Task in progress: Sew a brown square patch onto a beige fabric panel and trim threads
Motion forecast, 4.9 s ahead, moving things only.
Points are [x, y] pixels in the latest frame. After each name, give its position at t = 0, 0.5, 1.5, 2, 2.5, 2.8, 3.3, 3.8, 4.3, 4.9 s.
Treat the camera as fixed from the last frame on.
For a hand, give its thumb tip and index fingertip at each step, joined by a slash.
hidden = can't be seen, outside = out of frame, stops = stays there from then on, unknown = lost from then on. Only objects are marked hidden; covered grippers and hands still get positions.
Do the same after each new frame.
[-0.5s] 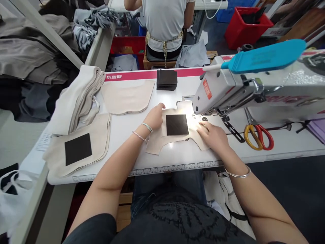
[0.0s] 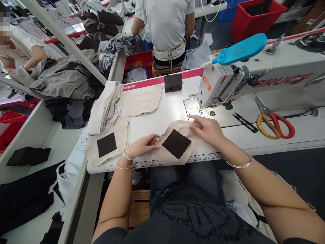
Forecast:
beige fabric panel with brown square patch: [176, 144] [165, 124] [167, 116] [169, 115] [170, 114] [170, 115] stops
left hand: [160, 147]/[161, 140] [159, 108]/[162, 109] [151, 106]/[148, 94] [155, 112]/[149, 95] [154, 117]/[152, 99] [153, 116]/[154, 100] [153, 114]/[154, 100] [154, 116]/[154, 101] stops
right hand: [192, 125]/[187, 117] [170, 98]/[171, 88] [170, 106]/[170, 108] [172, 103]/[174, 106] [172, 101]/[172, 102] [172, 101]/[173, 102] [174, 102]/[171, 103] [173, 102]/[171, 103] [174, 97]/[173, 106] [173, 99]/[172, 103]

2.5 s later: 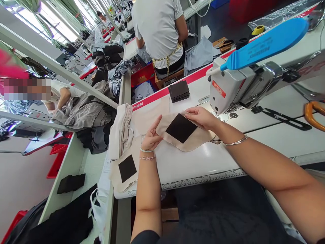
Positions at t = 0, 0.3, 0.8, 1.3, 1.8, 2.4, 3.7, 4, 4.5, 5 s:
beige fabric panel with brown square patch: [182, 129] [182, 130] [182, 129] [183, 131] [183, 131] [182, 132] hidden [185, 160] [184, 161] [187, 160]
black thread snips: [285, 119] [285, 119] [285, 119] [285, 119] [285, 119] [285, 119] [285, 119] [277, 119] [257, 127] [208, 134]
right hand: [181, 116]/[182, 115] [182, 115]/[182, 115] [184, 115]/[181, 116] [182, 115]/[180, 116] [182, 111]/[184, 120] [182, 112]/[182, 116] [293, 129]/[300, 119] [277, 126]/[281, 117] [254, 132]/[254, 126] [198, 140]/[200, 141]

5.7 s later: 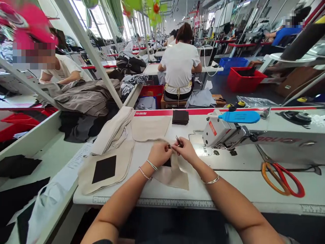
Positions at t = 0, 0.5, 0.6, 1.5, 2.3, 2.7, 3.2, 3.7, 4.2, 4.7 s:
beige fabric panel with brown square patch: [170, 165] [175, 163] [174, 161] [173, 153] [172, 152] [173, 152] [176, 154] [176, 155] [174, 157] [173, 155]
black thread snips: [179, 142] [181, 147] [183, 147] [179, 156] [178, 155] [182, 153] [188, 151] [189, 150] [183, 156] [179, 157]
left hand: [172, 151]/[168, 148] [171, 150]/[170, 154] [172, 151]/[171, 154] [171, 150]/[170, 153] [170, 150]/[170, 153] [171, 150]/[171, 152] [173, 155]/[172, 156] [173, 153]/[173, 155] stops
right hand: [170, 144]/[170, 143] [176, 148]/[178, 149] [177, 148]/[178, 148] [176, 156]/[178, 162] [175, 155]/[177, 162] [178, 152]/[175, 154] [177, 153]/[182, 151] [178, 153]/[182, 151] [179, 155]/[176, 159] [176, 158]/[179, 164]

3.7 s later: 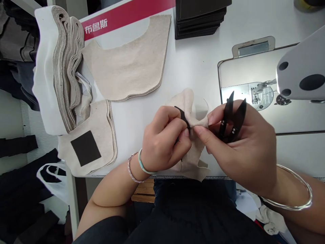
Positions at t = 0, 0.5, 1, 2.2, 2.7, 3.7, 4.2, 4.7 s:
beige fabric panel with brown square patch: [192, 134] [189, 143] [185, 137] [170, 114] [171, 112] [194, 146] [189, 155] [186, 155]
black thread snips: [232, 119] [216, 144] [200, 138] [198, 147] [200, 147] [233, 123] [223, 117] [213, 127]
left hand: [184, 128]/[185, 135] [183, 128]/[183, 137] [180, 125]/[180, 134] [174, 133]/[178, 137] [175, 135]/[179, 140] [187, 132]/[186, 143] [186, 129]/[183, 142] [185, 128]/[182, 141]
right hand: [199, 127]/[212, 127] [203, 145]/[196, 156] [193, 144]/[204, 163] [192, 153]/[185, 161] [192, 154]/[185, 161] [200, 130]/[214, 132] [197, 130]/[203, 127] unknown

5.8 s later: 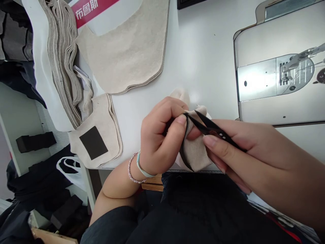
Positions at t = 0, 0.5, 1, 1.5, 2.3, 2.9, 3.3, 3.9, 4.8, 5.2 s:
beige fabric panel with brown square patch: [193, 141] [187, 122] [185, 115] [185, 113] [209, 135] [202, 123] [196, 112] stops
black thread snips: [213, 130] [218, 134] [211, 137] [219, 135] [249, 131] hidden [221, 129] [219, 124] stops
left hand: [183, 116]/[189, 131] [185, 122]/[188, 132] [180, 122]/[186, 133] [182, 125]/[186, 132] [200, 120]/[190, 131] [201, 117]/[201, 117] [193, 113]/[193, 115] [188, 111]/[188, 115] [190, 110]/[191, 114] [189, 111]/[190, 110]
right hand: [204, 139]/[222, 159] [202, 139]/[217, 161] [198, 147]/[204, 162] [204, 143]/[207, 160] [229, 131]/[210, 116] [243, 129]/[228, 110] [209, 133]/[206, 143] [207, 129]/[204, 140] [209, 131]/[210, 146] [210, 129]/[213, 147]

